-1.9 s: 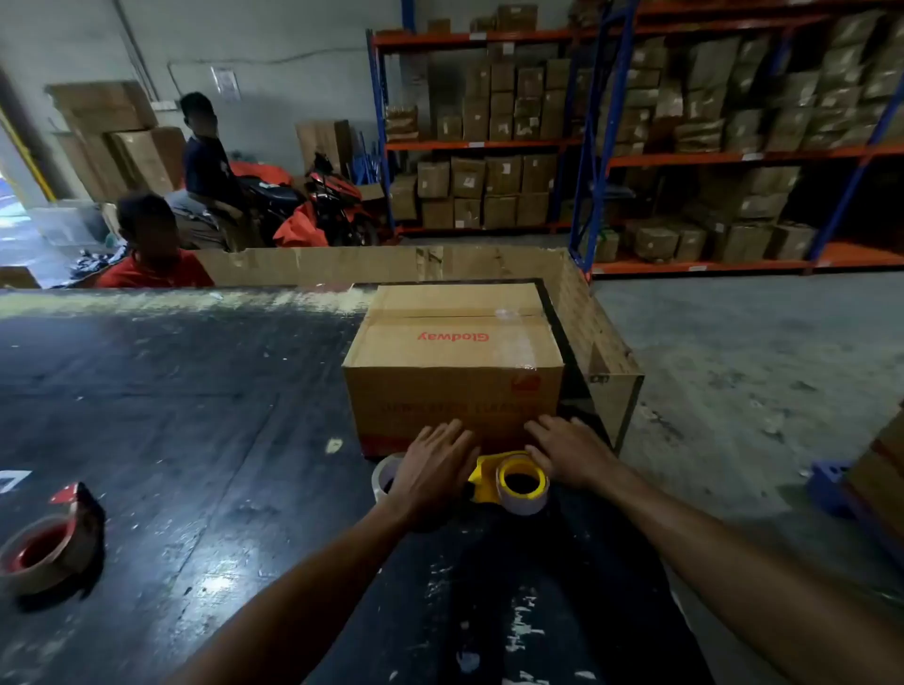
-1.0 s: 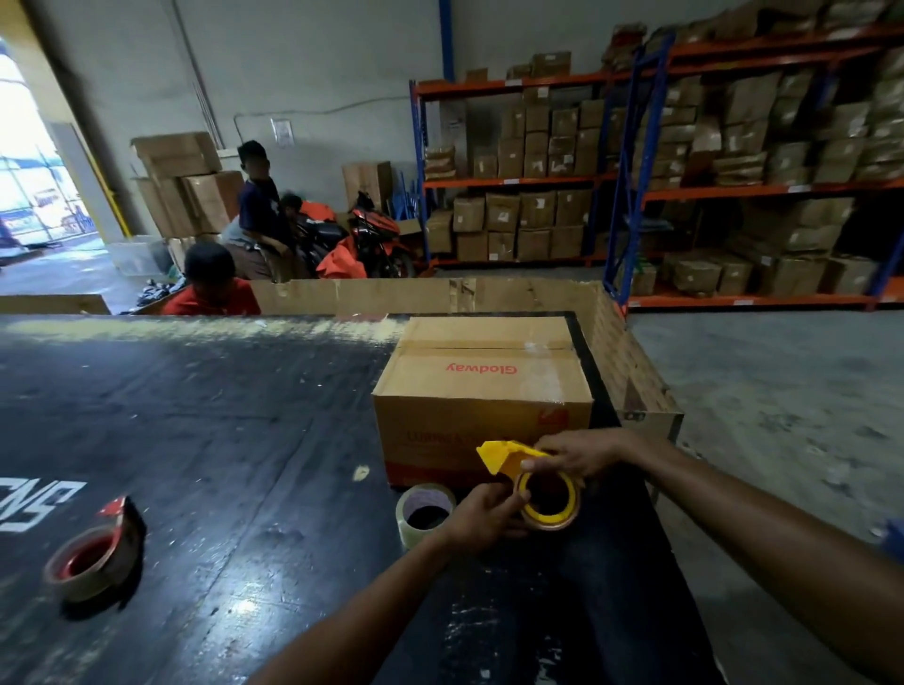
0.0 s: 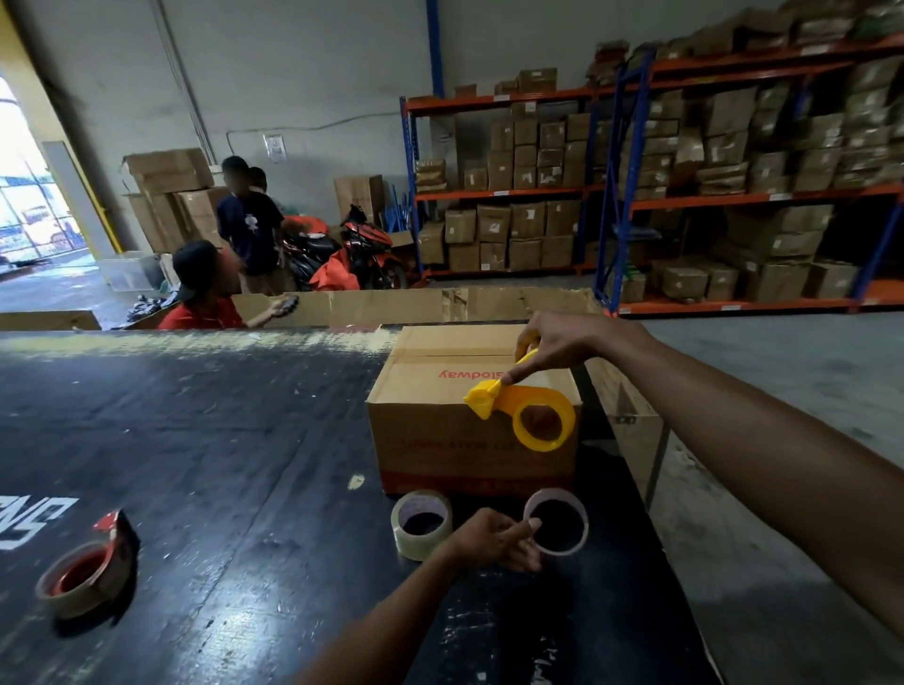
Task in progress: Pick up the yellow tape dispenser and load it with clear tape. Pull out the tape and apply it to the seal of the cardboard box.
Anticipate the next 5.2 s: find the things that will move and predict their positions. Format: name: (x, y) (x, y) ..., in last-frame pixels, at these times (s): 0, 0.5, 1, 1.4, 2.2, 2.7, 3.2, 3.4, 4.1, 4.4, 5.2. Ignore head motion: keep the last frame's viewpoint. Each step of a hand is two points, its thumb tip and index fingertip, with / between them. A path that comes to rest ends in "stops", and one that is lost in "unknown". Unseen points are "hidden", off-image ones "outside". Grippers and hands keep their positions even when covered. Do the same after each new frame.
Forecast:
yellow tape dispenser: (525, 407) (522, 418) (503, 419) (489, 409) (475, 368) (471, 361) (467, 343) (471, 335) (482, 324) (482, 333) (476, 318)
empty white tape core: (557, 521) (545, 540) stops
clear tape roll: (421, 524) (421, 524) (425, 518) (455, 479) (486, 393) (485, 382) (480, 366) (490, 357) (501, 344) (501, 354) (496, 340)
left hand: (540, 520)/(537, 554) (523, 539)/(506, 542) (460, 526)/(398, 486) (494, 502)/(425, 451) (542, 401)/(445, 375) (541, 399)/(445, 370) (525, 385)/(445, 361) (529, 385)/(454, 344) (510, 387)/(462, 321) (499, 398)/(464, 334) (467, 380)/(446, 337)
right hand: (503, 377)/(521, 365) (501, 388)/(521, 380) (484, 388)/(502, 380) (469, 379)/(492, 373) (473, 339)/(494, 330) (461, 334)/(490, 326) (473, 349)/(473, 321) (478, 338)/(477, 310) (489, 325)/(487, 311) (489, 336)/(489, 327) (490, 322)/(481, 312)

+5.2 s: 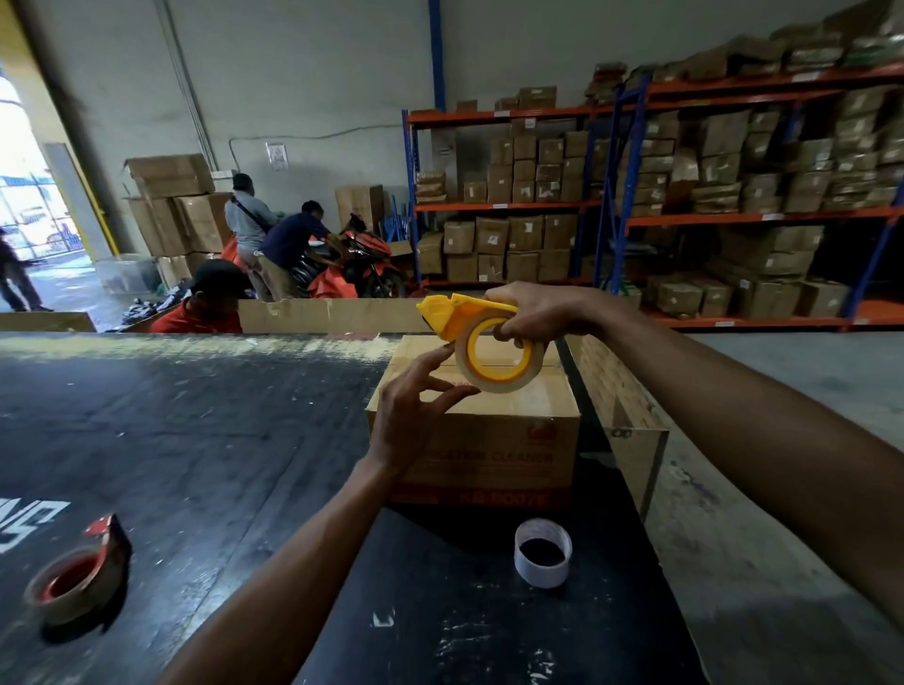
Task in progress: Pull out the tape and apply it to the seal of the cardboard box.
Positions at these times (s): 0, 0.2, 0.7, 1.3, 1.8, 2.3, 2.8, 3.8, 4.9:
yellow tape dispenser: (480, 329) (483, 329) (479, 323) (488, 313) (494, 320) (501, 326) (522, 334) (544, 324) (519, 366)
clear tape roll: (500, 352) (504, 352) (496, 347) (506, 336) (514, 342) (518, 349) (543, 356) (564, 348) (530, 382)
left hand: (469, 390)/(450, 348) (459, 383)/(450, 359) (459, 382)/(457, 373) (461, 363)/(452, 362) (471, 354)/(489, 385) (486, 356)/(493, 379) (454, 339)/(462, 353) (507, 322)/(516, 331) (526, 351)/(524, 356)
right hand: (493, 334)/(484, 324) (495, 335)/(489, 325) (491, 330)/(484, 314) (505, 320)/(492, 308) (506, 325)/(489, 304) (512, 334)/(489, 294) (508, 324)/(499, 303) (534, 320)/(538, 288) (513, 352)/(539, 356)

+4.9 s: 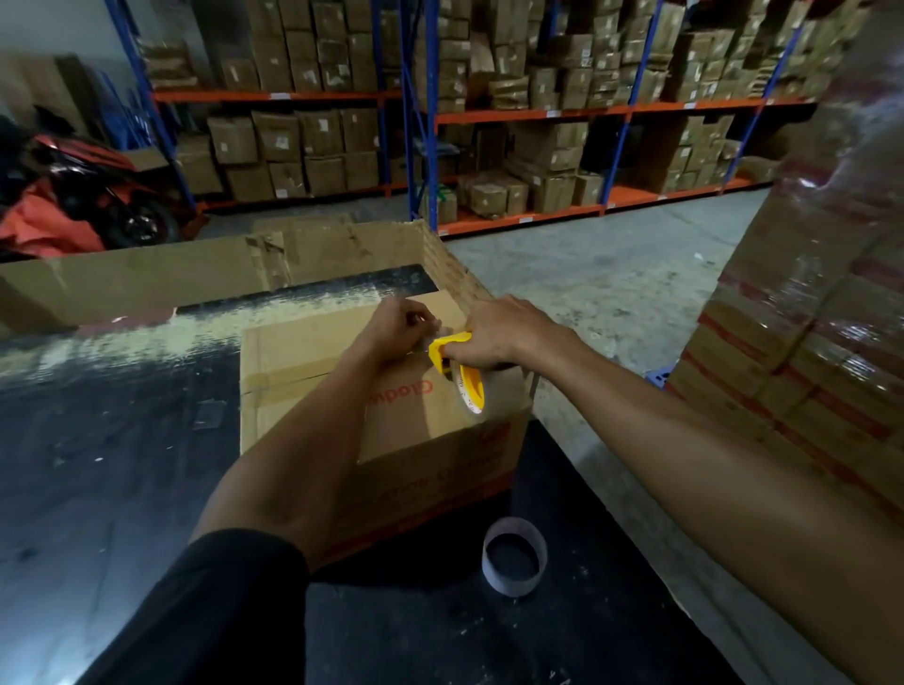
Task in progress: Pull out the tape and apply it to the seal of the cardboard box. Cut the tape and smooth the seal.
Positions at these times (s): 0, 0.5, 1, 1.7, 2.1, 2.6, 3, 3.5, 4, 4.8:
yellow tape dispenser: (459, 364) (458, 367) (460, 367) (459, 370) (461, 377) (475, 396) (486, 415) (500, 434) (510, 433) (423, 554)
clear tape roll: (479, 384) (487, 383) (490, 379) (489, 381) (494, 385) (510, 404) (522, 425) (538, 451) (545, 446) (449, 574)
left hand: (435, 324)/(431, 329) (425, 306)/(410, 300) (430, 346)/(432, 323) (438, 360)/(430, 321) (434, 363)/(439, 329) (446, 367)/(451, 336) (454, 367)/(453, 335) (466, 377)/(460, 343) (469, 377)/(461, 344) (393, 383)/(388, 354)
right hand: (445, 346)/(484, 348) (438, 345)/(470, 322) (449, 341)/(473, 326) (451, 343)/(475, 326) (446, 346)/(472, 320) (456, 364)/(485, 337) (468, 382)/(500, 349) (486, 404)/(509, 359) (497, 413)/(528, 380) (425, 553)/(433, 521)

